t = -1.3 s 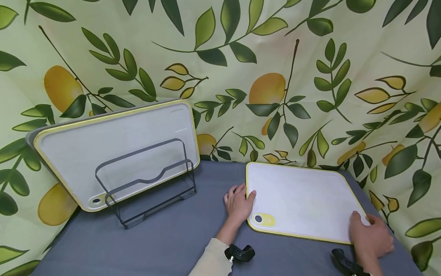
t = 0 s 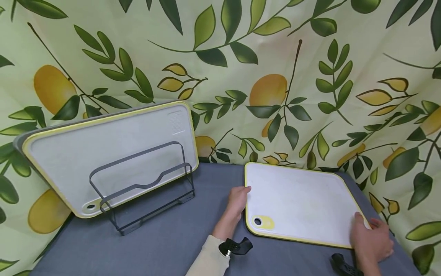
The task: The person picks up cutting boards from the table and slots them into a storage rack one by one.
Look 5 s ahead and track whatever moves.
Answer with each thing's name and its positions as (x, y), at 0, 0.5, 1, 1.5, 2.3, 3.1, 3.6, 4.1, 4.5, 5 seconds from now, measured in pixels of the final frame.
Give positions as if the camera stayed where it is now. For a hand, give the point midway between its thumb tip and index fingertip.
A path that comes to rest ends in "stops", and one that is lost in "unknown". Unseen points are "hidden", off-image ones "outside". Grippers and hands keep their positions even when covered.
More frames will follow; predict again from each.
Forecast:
right hand: (374, 219) (374, 220) (374, 220) (373, 220) (372, 219) (372, 217) (370, 218) (368, 218) stops

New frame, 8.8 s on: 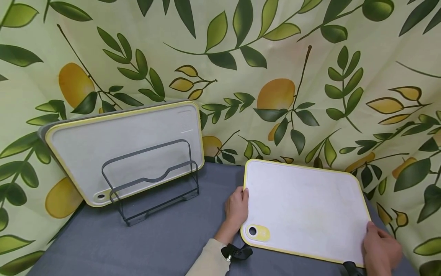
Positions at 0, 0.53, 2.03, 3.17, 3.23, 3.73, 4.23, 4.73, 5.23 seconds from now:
white cutting board with yellow rim: (305, 211) (300, 209) (295, 204) (289, 201) (289, 201) (289, 200) (288, 201) (284, 200) (280, 200)
left hand: (250, 192) (245, 191) (240, 187) (233, 184) (233, 184) (231, 188) (230, 195) (226, 195) (222, 196)

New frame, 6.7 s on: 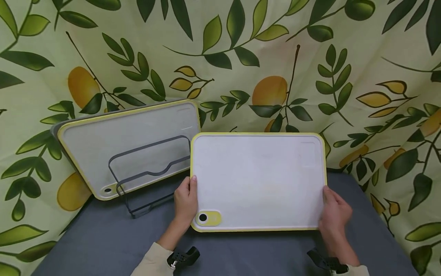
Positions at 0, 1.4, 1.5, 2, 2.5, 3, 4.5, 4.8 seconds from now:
white cutting board with yellow rim: (258, 182) (206, 159) (202, 157) (178, 147) (159, 136) (145, 127) (121, 118) (121, 119)
left hand: (196, 185) (132, 174) (127, 173) (98, 167) (75, 159) (57, 154) (34, 144) (35, 145)
right hand: (332, 188) (282, 151) (278, 149) (257, 136) (243, 124) (232, 115) (211, 107) (210, 109)

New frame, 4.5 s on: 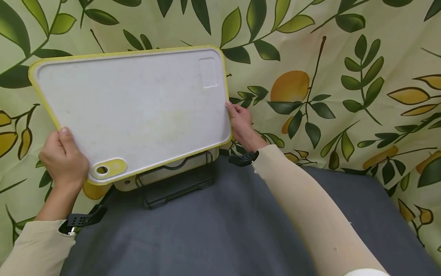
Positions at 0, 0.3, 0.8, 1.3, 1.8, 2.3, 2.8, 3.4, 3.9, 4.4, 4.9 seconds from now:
white cutting board with yellow rim: (140, 114) (140, 115) (141, 117) (144, 117) (147, 121) (149, 125) (149, 129) (150, 133) (151, 137) (152, 141) (153, 145)
left hand: (62, 138) (63, 139) (66, 141) (69, 138) (72, 139) (75, 146) (76, 152) (79, 158) (81, 163) (84, 167) (86, 171)
right hand: (227, 103) (227, 105) (226, 107) (228, 110) (228, 113) (226, 116) (226, 118) (226, 122) (227, 127) (227, 131) (227, 134)

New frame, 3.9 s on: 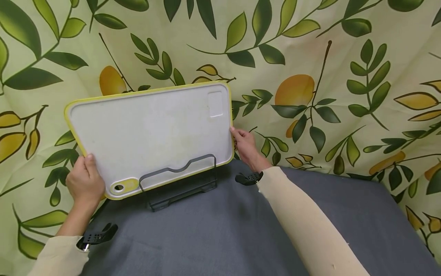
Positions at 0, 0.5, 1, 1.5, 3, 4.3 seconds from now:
white cutting board with yellow rim: (156, 139) (156, 143) (158, 147) (160, 151) stops
left hand: (86, 163) (90, 168) (91, 172) (95, 175) (95, 180) (175, 179)
right hand: (231, 129) (231, 134) (231, 137) (233, 142) (236, 144) (266, 217)

